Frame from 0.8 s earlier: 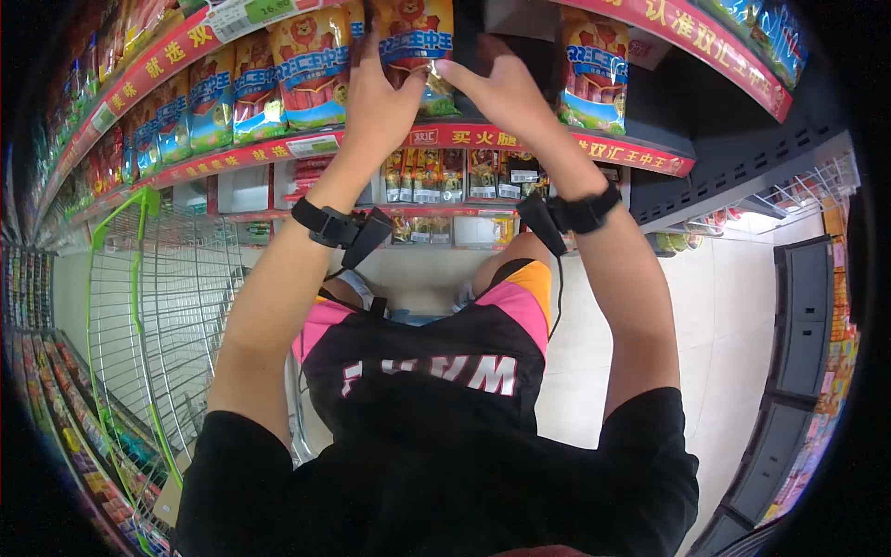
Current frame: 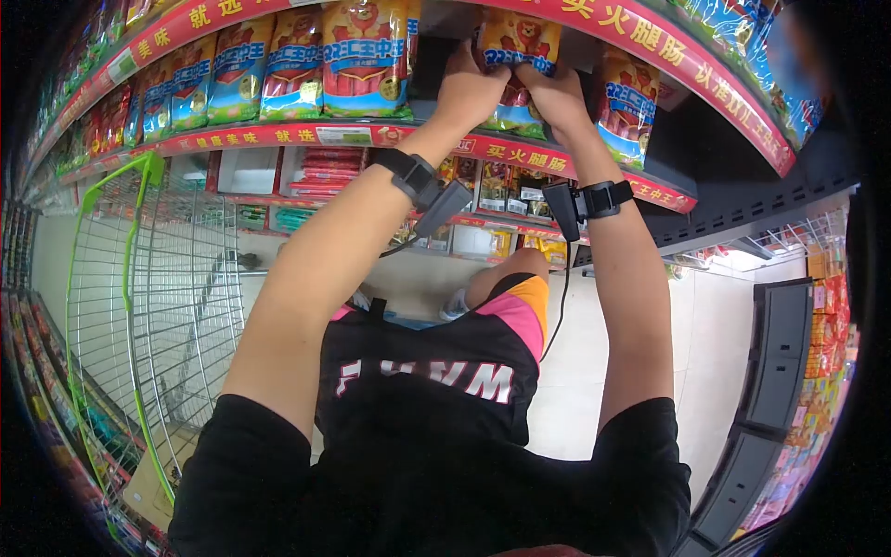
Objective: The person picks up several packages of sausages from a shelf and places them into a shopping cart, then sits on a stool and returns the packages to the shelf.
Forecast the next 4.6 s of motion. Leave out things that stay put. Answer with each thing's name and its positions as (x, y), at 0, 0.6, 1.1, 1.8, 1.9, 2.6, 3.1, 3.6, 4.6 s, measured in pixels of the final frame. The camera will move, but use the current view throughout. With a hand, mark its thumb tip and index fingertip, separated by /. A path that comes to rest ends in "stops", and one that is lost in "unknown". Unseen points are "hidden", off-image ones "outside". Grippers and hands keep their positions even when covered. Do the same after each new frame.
orange and blue sausage pack: (366, 58) (366, 58) (366, 58) (389, 49) (404, 46) (433, 50) (431, 51) (421, 49) (408, 57)
left hand: (507, 72)/(470, 41) (513, 71)/(483, 35) (437, 81)/(415, 27) (381, 55)/(371, 64) (393, 56)/(374, 48) (412, 58)/(380, 28) (412, 42)/(369, 30) (402, 43)/(358, 28) (354, 42)/(318, 14)
right hand: (518, 66)/(524, 64) (519, 65)/(535, 61) (528, 70)/(563, 49) (379, 67)/(406, 41) (399, 67)/(422, 39) (431, 69)/(461, 25) (423, 69)/(443, 34) (423, 68)/(438, 40) (425, 67)/(441, 9)

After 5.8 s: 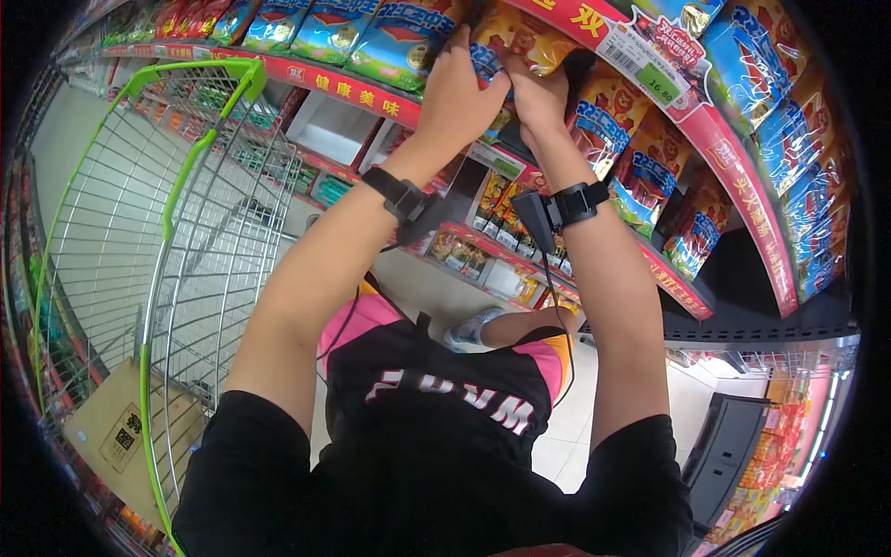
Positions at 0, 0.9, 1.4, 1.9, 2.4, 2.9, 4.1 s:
orange and blue sausage pack: (504, 58) (522, 77) (530, 87) (524, 95) stops
large orange and blue sausage bag: hidden (669, 3) (669, 3) (669, 3) outside outside outside
left hand: (502, 75)/(464, 28) (496, 82)/(466, 56) (492, 103)/(484, 62) (688, 10)/outside outside unknown
right hand: (503, 52)/(520, 41) (522, 122)/(549, 84) (521, 168)/(542, 120) (733, 187)/(753, 138) (727, 107)/(740, 59) (717, 120)/(738, 79) (709, 122)/(738, 85)

